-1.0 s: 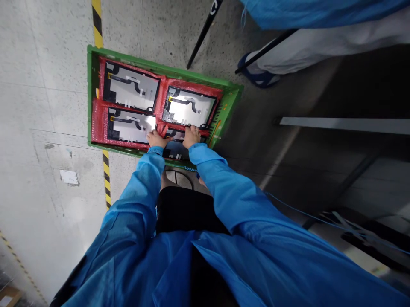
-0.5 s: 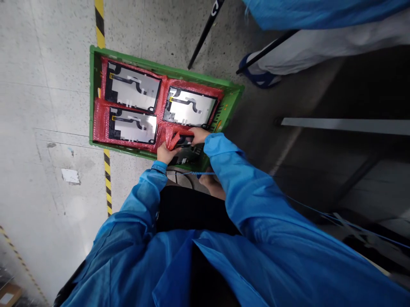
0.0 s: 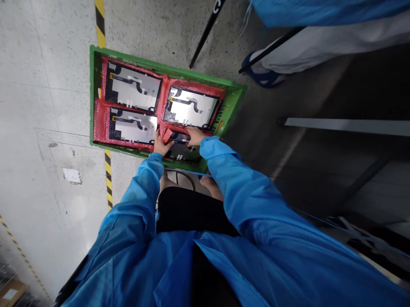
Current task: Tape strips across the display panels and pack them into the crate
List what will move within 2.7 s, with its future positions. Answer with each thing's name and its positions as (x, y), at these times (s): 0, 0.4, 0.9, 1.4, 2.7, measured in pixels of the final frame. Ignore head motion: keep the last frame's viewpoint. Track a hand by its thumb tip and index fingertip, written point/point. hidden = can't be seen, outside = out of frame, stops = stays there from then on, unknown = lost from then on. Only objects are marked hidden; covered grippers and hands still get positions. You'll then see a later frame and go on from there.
left hand: (173, 143)/(166, 132) (173, 144)/(167, 137) (178, 151)/(169, 140) (175, 152)/(167, 127) unknown
right hand: (188, 146)/(183, 131) (187, 146)/(183, 132) (188, 149)/(179, 136) (186, 147)/(178, 140) unknown

